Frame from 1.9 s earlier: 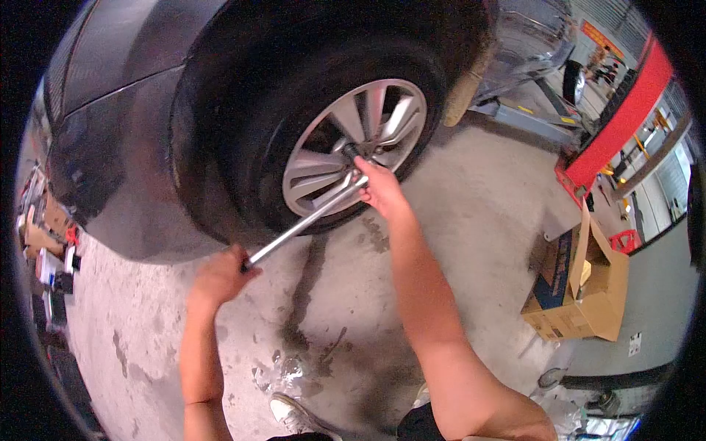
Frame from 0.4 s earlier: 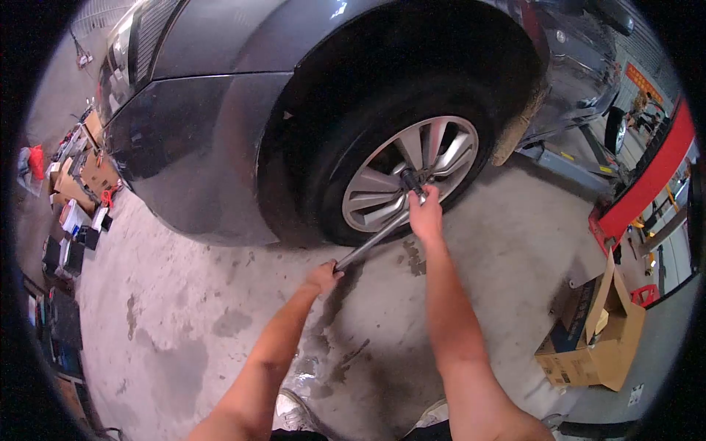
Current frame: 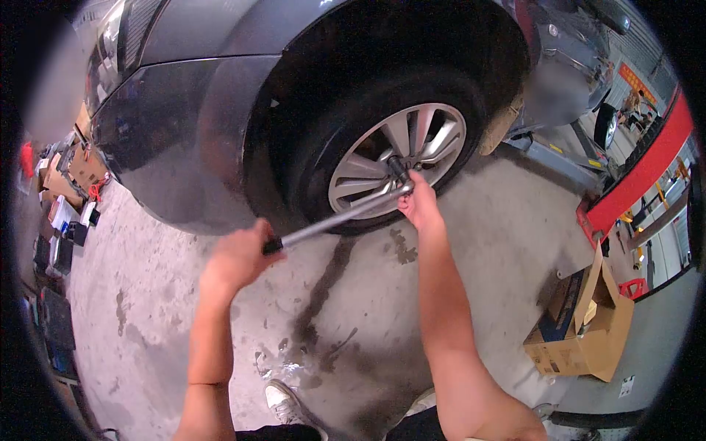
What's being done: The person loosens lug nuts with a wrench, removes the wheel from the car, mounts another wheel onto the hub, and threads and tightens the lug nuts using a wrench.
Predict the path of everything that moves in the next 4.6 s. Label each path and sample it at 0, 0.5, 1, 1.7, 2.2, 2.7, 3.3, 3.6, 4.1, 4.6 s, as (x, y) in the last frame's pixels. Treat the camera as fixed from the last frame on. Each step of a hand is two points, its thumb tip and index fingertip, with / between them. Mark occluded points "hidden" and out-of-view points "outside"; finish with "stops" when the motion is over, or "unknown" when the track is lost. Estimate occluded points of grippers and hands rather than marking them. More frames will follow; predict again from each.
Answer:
long chrome torque wrench with black grip and socket: (331, 222) (357, 228) (334, 215) (347, 223) (315, 211) (365, 234) (341, 244) (347, 228) (349, 233) (357, 199)
left hand: (280, 254)/(265, 239) (318, 264)/(310, 255) (272, 250)/(259, 239) (295, 260)/(288, 258) (248, 238)/(236, 235) (298, 260)/(291, 254) (297, 273)/(292, 271) (298, 257)/(290, 246) (305, 262)/(298, 254) (330, 193)/(337, 183)
right hand: (410, 172)/(403, 180) (412, 175)/(411, 176) (411, 169)/(402, 177) (407, 164)/(406, 180) (387, 169)/(388, 186) (439, 200)/(435, 209) (394, 200)/(398, 206) (403, 192)/(396, 200) (416, 191)/(399, 196) (414, 192)/(398, 202)

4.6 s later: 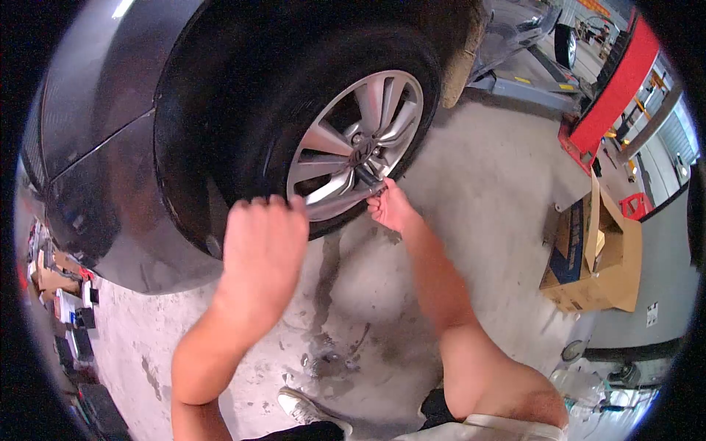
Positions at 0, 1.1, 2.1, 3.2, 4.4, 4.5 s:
long chrome torque wrench with black grip and socket: (320, 209) (319, 240) (328, 234) (327, 240) (310, 236) (314, 240)
left hand: (280, 229)/(285, 214) (279, 283)/(274, 270) (293, 275)/(288, 265) (283, 284)/(278, 270) (270, 276)/(259, 271) (276, 281)/(266, 274)
right hand: (383, 173)/(368, 190) (373, 176)/(369, 188) (368, 185)/(376, 180) (371, 177)/(372, 183) stops

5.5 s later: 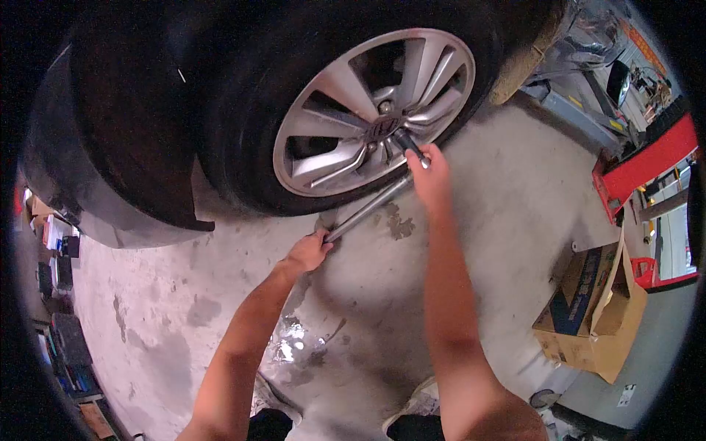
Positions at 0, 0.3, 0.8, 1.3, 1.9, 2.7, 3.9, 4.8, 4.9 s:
long chrome torque wrench with black grip and socket: (370, 208) (369, 212) (367, 210) (351, 210) (337, 198) (334, 196) (362, 200) (356, 206) (365, 207)
left hand: (330, 245)/(324, 235) (335, 250)/(330, 241) (327, 245)/(322, 236) (307, 250)/(298, 243) (280, 237)/(269, 229) (284, 239)/(269, 218) (322, 242)/(311, 231) (317, 247)/(311, 230) (335, 243)/(328, 231)
right hand: (408, 153)/(417, 153) (407, 149)/(417, 147) (406, 151)/(417, 150) (407, 141)/(413, 142) (419, 147)/(411, 146) (428, 140)/(413, 152) (421, 152)/(419, 151) (409, 153)/(412, 149) (412, 153)/(414, 149)

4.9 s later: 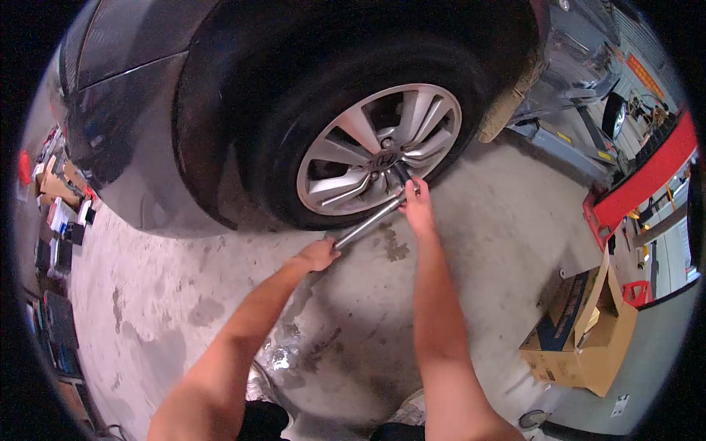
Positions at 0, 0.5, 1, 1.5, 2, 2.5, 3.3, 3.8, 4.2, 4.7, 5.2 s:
long chrome torque wrench with black grip and socket: (366, 226) (342, 196) (367, 223) (340, 217) (345, 217) (349, 217) (342, 217) (360, 251) (327, 272) (341, 260) (359, 282)
left hand: (338, 255)/(332, 246) (366, 195)/(365, 193) (362, 234)/(349, 222) (360, 213)/(356, 207) (360, 224)/(348, 213) (365, 220)/(342, 223) (368, 218)/(349, 215) (373, 253)/(358, 255) (349, 275)/(334, 273) (355, 261)/(340, 266) (369, 283)/(357, 288)
right hand: (407, 182)/(410, 179) (421, 180)/(401, 192) (413, 184)/(408, 190) (421, 182)/(406, 189) (422, 180)/(409, 189) (416, 182)/(405, 188) (412, 178)/(403, 183) (414, 202)/(413, 204) (390, 224)/(389, 232) (391, 197)/(389, 201) (380, 233)/(396, 231)

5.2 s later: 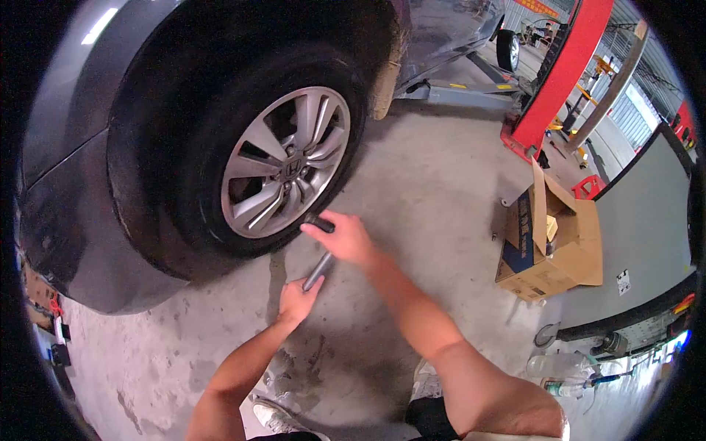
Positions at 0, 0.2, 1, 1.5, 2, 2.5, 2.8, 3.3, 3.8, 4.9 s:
long chrome torque wrench with black grip and socket: (310, 281) (310, 282) (292, 283) (286, 275) hidden hidden hidden hidden hidden hidden
left hand: (321, 279)/(314, 289) (319, 280)/(313, 290) (304, 282)/(302, 292) (304, 270)/(297, 282) (250, 389)/(252, 371) unknown
right hand: (306, 228)/(320, 223) (294, 232)/(311, 226) (312, 214)/(294, 231) (310, 212)/(296, 230) (201, 269)/(216, 300) unknown

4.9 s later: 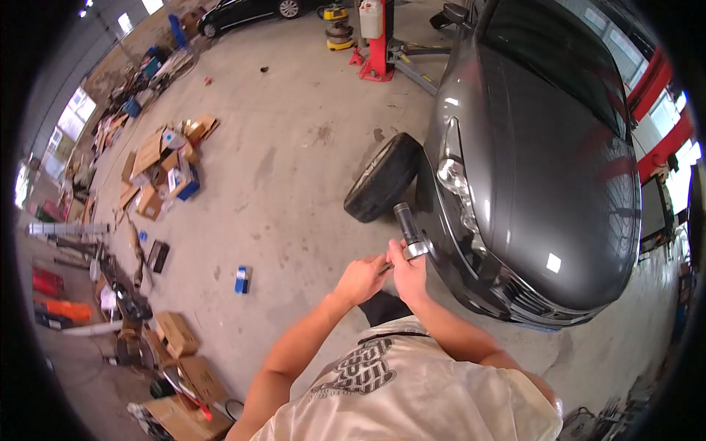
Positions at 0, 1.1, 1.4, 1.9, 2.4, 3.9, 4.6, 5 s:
long chrome torque wrench with black grip and socket: (386, 266) (313, 75) (336, 64) (377, 72) (383, 117) (379, 124) stops
car wheel with black tire and silver alloy rim: (384, 178) (384, 178) (384, 178) (384, 178) (384, 178) (386, 173) (377, 178) (361, 171)
left hand: (387, 274)/(386, 261) (319, 97)/(325, 96) (340, 85)/(343, 84) (372, 90)/(376, 92) (378, 127)/(379, 130) (392, 141)/(406, 132) (383, 138)/(394, 129) (384, 144)/(390, 137)
right hand: (391, 243)/(394, 253) (332, 133)/(337, 137) (347, 75)/(352, 81) (380, 98)/(381, 102) (376, 145)/(375, 149) (377, 174)/(373, 181) (344, 179)/(351, 188) (337, 160)/(343, 164)

